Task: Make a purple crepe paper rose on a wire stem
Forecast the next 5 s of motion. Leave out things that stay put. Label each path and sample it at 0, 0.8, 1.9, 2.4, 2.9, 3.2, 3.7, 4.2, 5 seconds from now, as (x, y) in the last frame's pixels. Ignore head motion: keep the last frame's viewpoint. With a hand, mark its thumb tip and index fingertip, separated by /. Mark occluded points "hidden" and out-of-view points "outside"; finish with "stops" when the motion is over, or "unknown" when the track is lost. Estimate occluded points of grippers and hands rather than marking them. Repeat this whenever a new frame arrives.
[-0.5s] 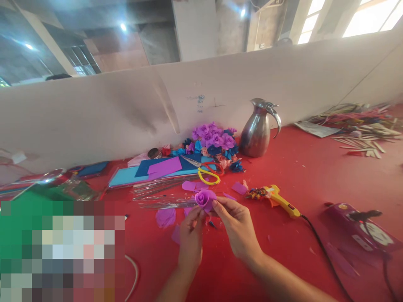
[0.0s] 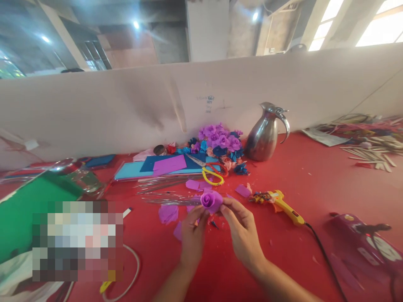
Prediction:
purple crepe paper rose: (210, 201) (212, 205) (216, 205) (210, 200) (209, 201) (211, 206) (212, 204) (212, 205) (211, 209)
left hand: (209, 210)/(213, 204) (211, 212)/(217, 213) (211, 215)/(218, 211) (212, 213)/(214, 206) (207, 211)/(209, 203) (205, 209)/(208, 203) (204, 207)/(208, 201) (206, 208)/(208, 202) (201, 208)/(204, 205)
right hand: (221, 206)/(215, 203) (211, 212)/(210, 210) (207, 215)/(205, 219) (204, 215)/(202, 224) (207, 217)/(201, 217) (225, 200)/(219, 206) (221, 201)/(219, 208) (218, 203)/(218, 208) (215, 211)/(218, 210)

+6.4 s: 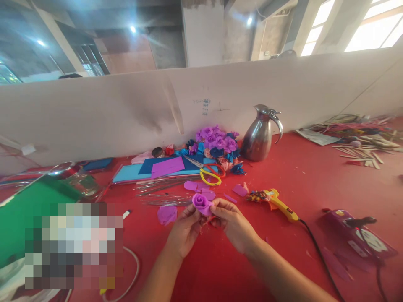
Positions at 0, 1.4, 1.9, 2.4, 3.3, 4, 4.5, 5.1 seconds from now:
purple crepe paper rose: (201, 203) (216, 223) (216, 222) (216, 226) (215, 234) (214, 239) (212, 226) (208, 231)
left hand: (203, 210)/(203, 206) (213, 221)/(214, 224) (211, 219)/(211, 222) (210, 221)/(209, 223) (211, 225)/(211, 231) (209, 227)/(211, 231) (208, 221)/(210, 224) (205, 226)/(205, 228)
right hand: (212, 207)/(212, 213) (218, 206)/(218, 212) (216, 208)/(215, 210) (222, 222)/(216, 221) (211, 214)/(214, 224) (208, 219)/(212, 229) (210, 214)/(215, 218) (213, 219)/(214, 219)

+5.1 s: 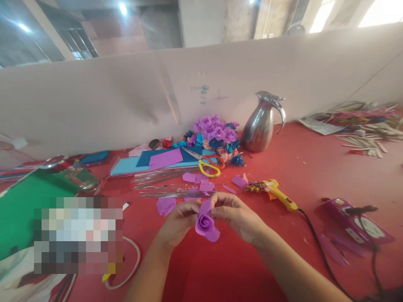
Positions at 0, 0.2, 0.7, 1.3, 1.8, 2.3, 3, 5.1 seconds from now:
purple crepe paper rose: (206, 222) (211, 227) (214, 229) (208, 222) (207, 219) (197, 196) (203, 198) (200, 196)
left hand: (203, 217)/(203, 220) (206, 220)/(206, 224) (210, 220)/(211, 225) (206, 217)/(205, 221) (205, 214)/(204, 215) (190, 197)/(191, 194) (193, 201)/(199, 196) (197, 199)/(197, 193)
right hand: (210, 211)/(211, 211) (209, 210)/(210, 213) (211, 206)/(206, 203) (208, 211)/(209, 213) (209, 205)/(210, 207) (209, 199)/(208, 211) (208, 200)/(210, 206) (208, 198)/(209, 208)

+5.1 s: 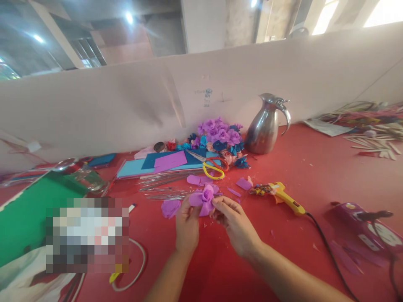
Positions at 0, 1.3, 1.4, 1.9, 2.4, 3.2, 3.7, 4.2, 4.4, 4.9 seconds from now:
purple crepe paper rose: (205, 199) (208, 202) (207, 202) (201, 201) (200, 191) (210, 199) (209, 200) stops
left hand: (202, 201)/(202, 195) (205, 203)/(210, 200) (204, 202)/(210, 201) (201, 202)/(204, 199) (201, 197)/(204, 190) (211, 205)/(209, 199) (205, 207)/(207, 203) (203, 206)/(206, 212) (204, 207)/(208, 209) (202, 206)/(205, 212)
right hand: (214, 200)/(214, 210) (216, 205)/(216, 206) (216, 205)/(216, 207) (208, 208)/(209, 216) (213, 203)/(212, 208) (209, 209)/(208, 203) stops

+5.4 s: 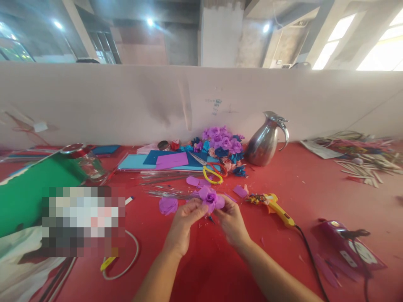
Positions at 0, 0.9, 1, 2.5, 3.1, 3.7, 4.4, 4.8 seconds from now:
purple crepe paper rose: (211, 200) (208, 199) (207, 199) (206, 200) (209, 201) (203, 202) (199, 197) (195, 194)
left hand: (206, 207)/(208, 211) (209, 206)/(209, 197) (209, 205)/(208, 197) (197, 203)/(201, 199) (200, 204)/(204, 203) (209, 207)/(206, 202) (202, 201)/(200, 200) (199, 200)/(197, 198)
right hand: (208, 205)/(210, 203) (211, 206)/(205, 204) (212, 207)/(204, 205) (221, 203)/(218, 205) (221, 202)/(218, 204) (214, 207)/(211, 205) (208, 205)/(209, 206) (205, 215)/(206, 208)

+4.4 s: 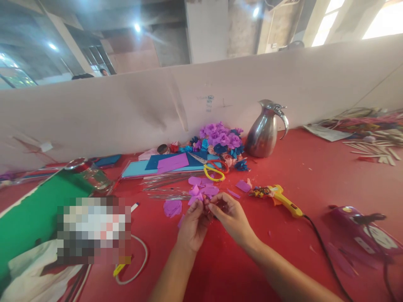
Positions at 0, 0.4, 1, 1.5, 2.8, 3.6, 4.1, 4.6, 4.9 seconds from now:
purple crepe paper rose: (200, 197) (196, 195) (196, 196) (202, 195) (173, 189) (190, 190) stops
left hand: (203, 201)/(202, 200) (201, 200)/(199, 199) (203, 201)/(201, 201) (207, 203)/(207, 202) (180, 197)/(180, 195) (192, 200)/(193, 198) stops
right hand: (209, 205)/(210, 205) (208, 214)/(208, 207) (212, 212)/(209, 214) (212, 211)/(207, 213) unknown

